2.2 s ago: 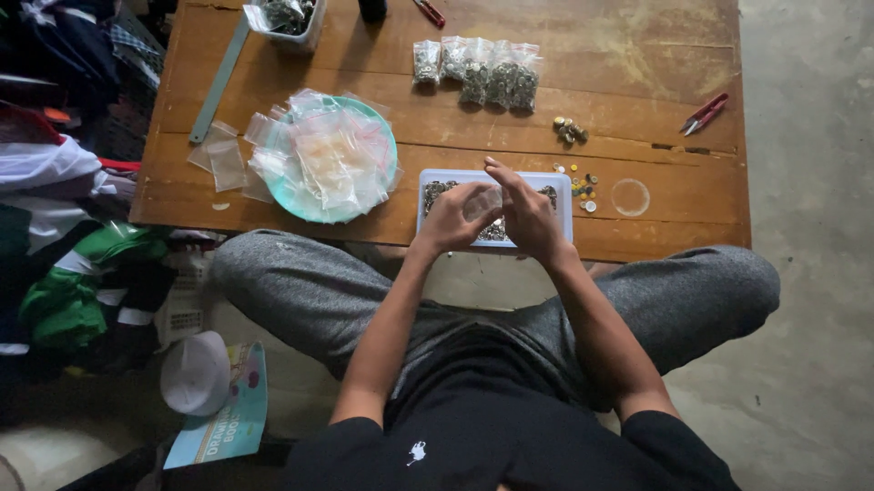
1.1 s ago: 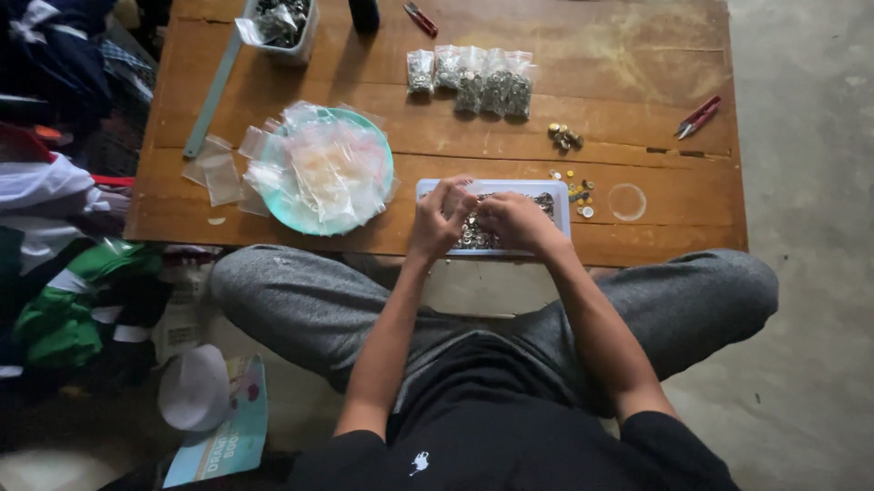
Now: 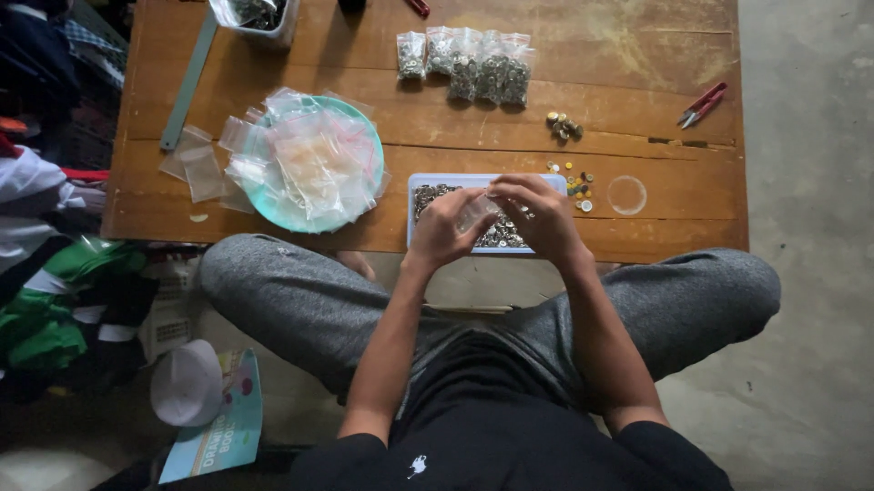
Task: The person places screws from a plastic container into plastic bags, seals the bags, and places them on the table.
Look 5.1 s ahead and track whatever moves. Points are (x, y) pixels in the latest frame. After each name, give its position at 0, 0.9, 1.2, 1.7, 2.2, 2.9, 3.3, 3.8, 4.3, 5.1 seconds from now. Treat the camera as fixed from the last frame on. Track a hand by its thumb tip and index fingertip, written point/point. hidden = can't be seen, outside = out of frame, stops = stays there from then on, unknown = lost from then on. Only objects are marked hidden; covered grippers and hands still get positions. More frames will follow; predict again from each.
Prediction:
left hand: (502, 220)/(491, 192) (490, 208)/(478, 182) (493, 210)/(480, 184) (487, 206)/(476, 182) (487, 207)/(474, 183) (493, 207)/(473, 187) (493, 210)/(472, 188) (490, 215)/(475, 190) (484, 218)/(475, 199) (481, 220)/(479, 201)
right hand: (495, 198)/(489, 191) (475, 220)/(490, 227) (478, 211)/(489, 214) (477, 199)/(491, 208) (484, 183)/(500, 199) (501, 191)/(492, 174) (497, 197)/(485, 192) (505, 201)/(501, 197) (500, 203)/(496, 196) (504, 218)/(489, 208)

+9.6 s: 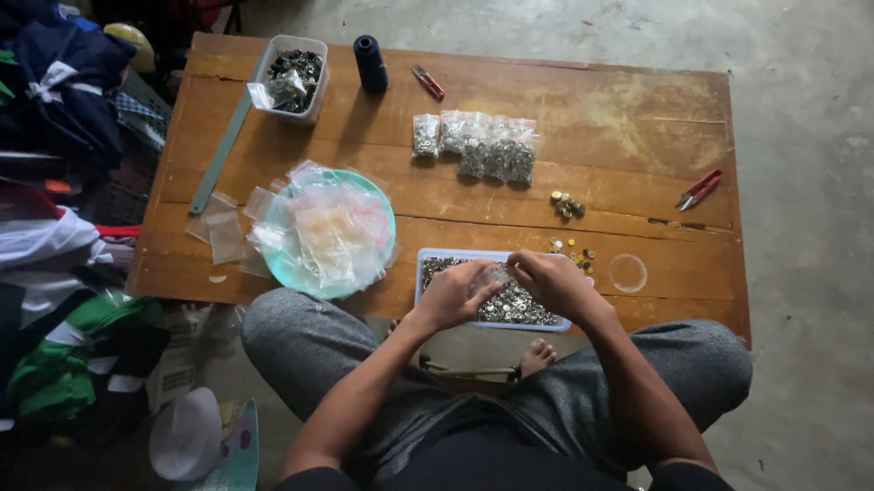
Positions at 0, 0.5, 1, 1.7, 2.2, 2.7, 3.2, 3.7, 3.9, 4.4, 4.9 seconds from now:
small clear plastic zip bag: (490, 278) (489, 279) (487, 279) (487, 282) (491, 276) (493, 282) (501, 278) (509, 271) (504, 269) (494, 264) (498, 265)
left hand: (500, 287)/(495, 267) (499, 290)/(495, 268) (499, 288)/(497, 268) (502, 294)/(502, 274) (502, 298)/(498, 263) (500, 300)/(498, 284) (513, 298)/(506, 279) (512, 292)/(510, 283) (508, 281)/(511, 276) (501, 285)/(494, 269) (497, 303)/(494, 277)
right hand: (511, 273)/(511, 266) (512, 276)/(507, 270) (508, 282)/(496, 272) (510, 279)/(495, 276) (508, 281)/(506, 281) (520, 281)/(516, 279) (520, 277)/(510, 269) (528, 271)/(523, 269) (526, 269)/(518, 263) (516, 264)/(509, 258) (513, 260)/(512, 259)

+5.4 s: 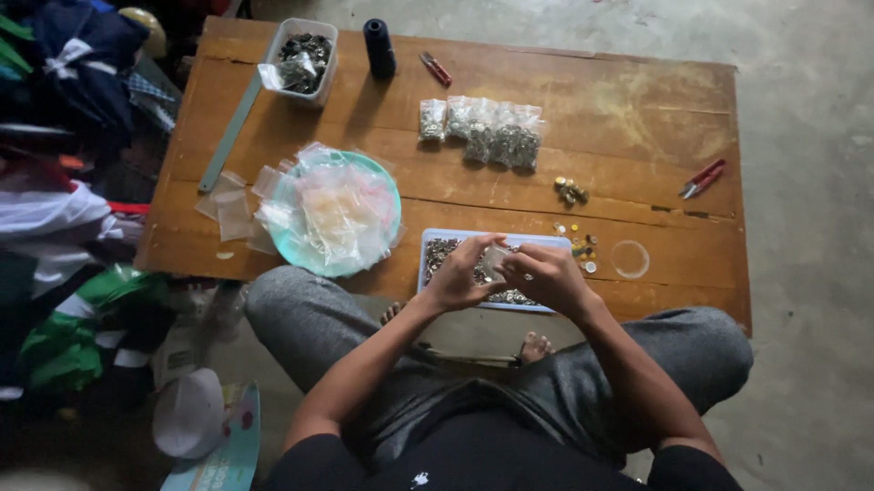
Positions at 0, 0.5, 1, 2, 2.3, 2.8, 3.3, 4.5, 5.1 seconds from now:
small clear plastic zip bag: (493, 261) (489, 259) (486, 261) (487, 251) (482, 252) (477, 248) (460, 237) (474, 243) (480, 240)
left hand: (513, 288)/(506, 236) (509, 277)/(506, 241) (507, 280)/(498, 249) (506, 266)/(503, 235) (502, 266)/(498, 228) (499, 257)/(493, 235) (483, 236)/(471, 217) (501, 250)/(490, 226) (502, 247)/(491, 221)
right hand: (505, 266)/(504, 266) (502, 271)/(498, 259) (510, 275)/(497, 259) (512, 267)/(509, 262) (519, 248)/(521, 238) (511, 249)/(513, 242) (481, 279)/(487, 244) (498, 253)/(500, 249) (497, 238)/(506, 242)

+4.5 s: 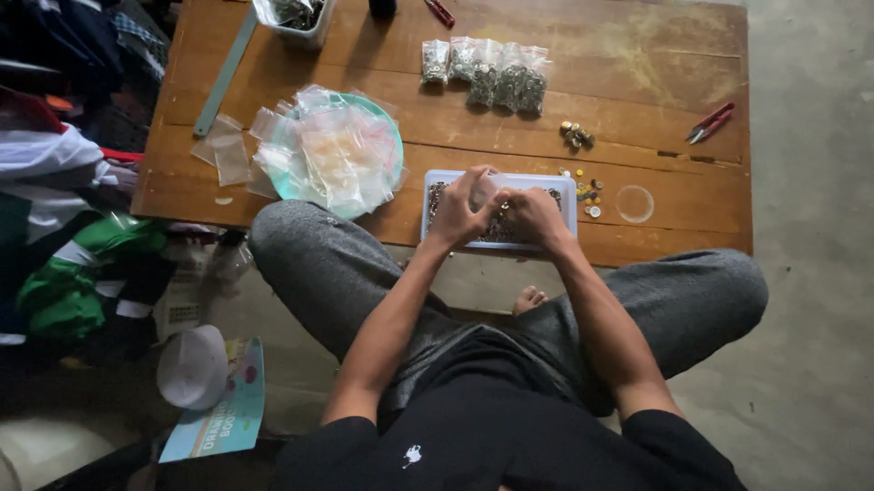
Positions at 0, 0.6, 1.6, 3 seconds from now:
small clear plastic zip bag: (481, 191) (487, 187) (487, 185) (505, 202)
left hand: (509, 197)/(497, 173) (510, 193)/(498, 167) (512, 190)/(498, 172) (524, 217)/(514, 191)
right hand: (502, 209)/(504, 204) (502, 192)/(510, 195) (507, 185)/(511, 194) (514, 163)/(511, 171)

